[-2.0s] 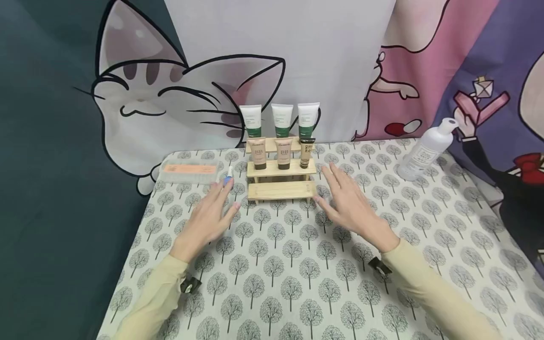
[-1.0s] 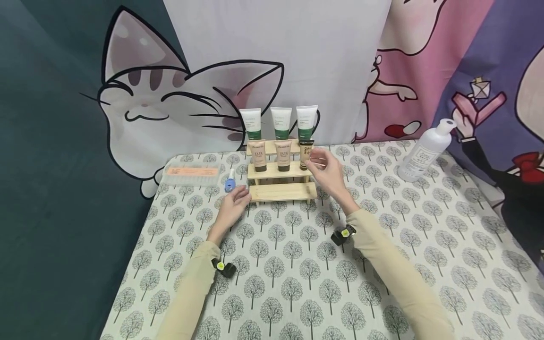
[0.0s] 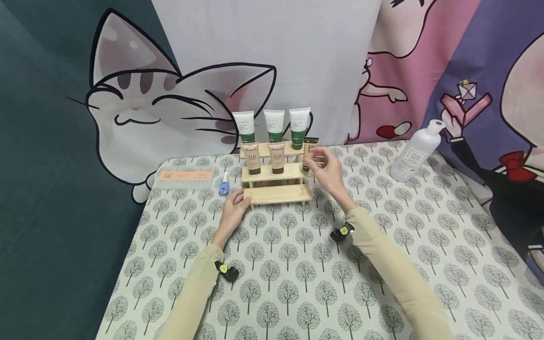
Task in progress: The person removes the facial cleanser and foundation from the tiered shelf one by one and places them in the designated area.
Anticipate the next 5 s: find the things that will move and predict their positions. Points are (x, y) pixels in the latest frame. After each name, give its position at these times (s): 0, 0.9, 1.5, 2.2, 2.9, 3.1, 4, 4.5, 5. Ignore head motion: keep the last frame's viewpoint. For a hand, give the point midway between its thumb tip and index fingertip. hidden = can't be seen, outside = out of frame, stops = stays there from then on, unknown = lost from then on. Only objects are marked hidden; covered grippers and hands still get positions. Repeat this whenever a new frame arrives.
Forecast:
small gold foundation tube with black cap: (309, 155) (328, 174) (325, 186) (321, 192) stops
right hand: (308, 155) (328, 176) (327, 191) (324, 192) (322, 174) (315, 167) (282, 157) (279, 156) (287, 153)

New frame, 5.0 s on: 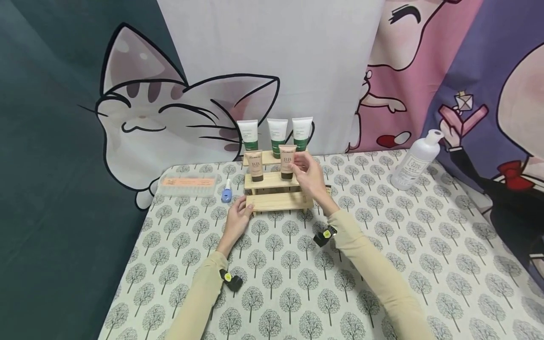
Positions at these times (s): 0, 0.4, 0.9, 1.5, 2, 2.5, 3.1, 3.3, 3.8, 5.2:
beige BB cream tube: (287, 161) (298, 160) (314, 161) (328, 168) (339, 178) (346, 188) (341, 196) stops
right hand: (290, 160) (301, 159) (317, 159) (332, 167) (344, 177) (350, 188) (344, 194) (343, 194) (346, 197) (306, 175)

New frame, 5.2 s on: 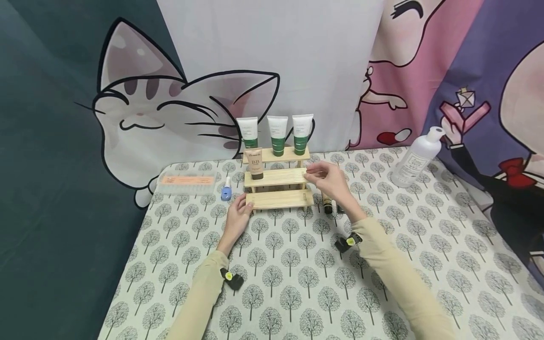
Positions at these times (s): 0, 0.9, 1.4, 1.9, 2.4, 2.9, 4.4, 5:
beige BB cream tube: (255, 163) (255, 163) (256, 163) (255, 164) (260, 162) (274, 160) (323, 163) (343, 169)
right hand: (307, 173) (272, 167) (260, 164) (256, 165) (261, 163) (275, 161) (324, 164) (346, 170)

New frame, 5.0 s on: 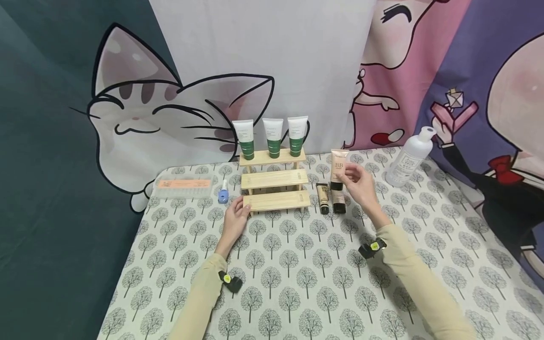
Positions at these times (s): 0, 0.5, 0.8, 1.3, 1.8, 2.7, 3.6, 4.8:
beige BB cream tube: (338, 169) (352, 177) (355, 182) (355, 191) (358, 193) (360, 188) stops
right hand: (341, 171) (355, 179) (359, 184) (359, 191) (360, 194) (345, 173) (312, 146) (303, 139)

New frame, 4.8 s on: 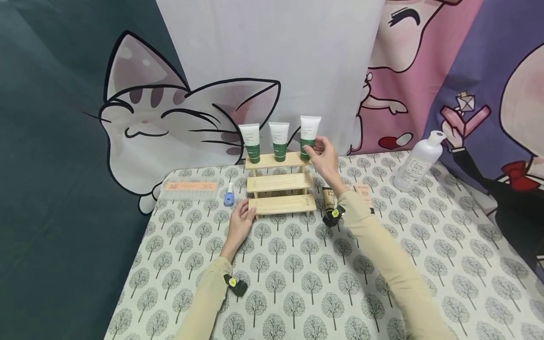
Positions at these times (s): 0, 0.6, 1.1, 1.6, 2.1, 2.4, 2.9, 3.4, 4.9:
white and green facial cleanser tube: (309, 137) (322, 137) (324, 153) (323, 165) (322, 169) (324, 171) stops
right hand: (309, 142) (323, 143) (326, 157) (325, 168) (324, 171) (326, 173) (327, 164) (316, 152) (280, 149)

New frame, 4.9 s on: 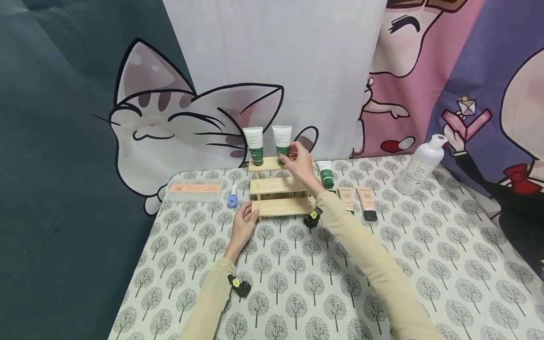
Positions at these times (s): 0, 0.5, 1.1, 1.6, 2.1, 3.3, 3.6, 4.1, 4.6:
white and green facial cleanser tube: (282, 144) (299, 138) (321, 137) (336, 144) (343, 153) (341, 171) (342, 172) stops
right hand: (283, 151) (297, 146) (319, 146) (336, 152) (344, 160) (341, 175) (345, 174) (334, 158) (298, 146)

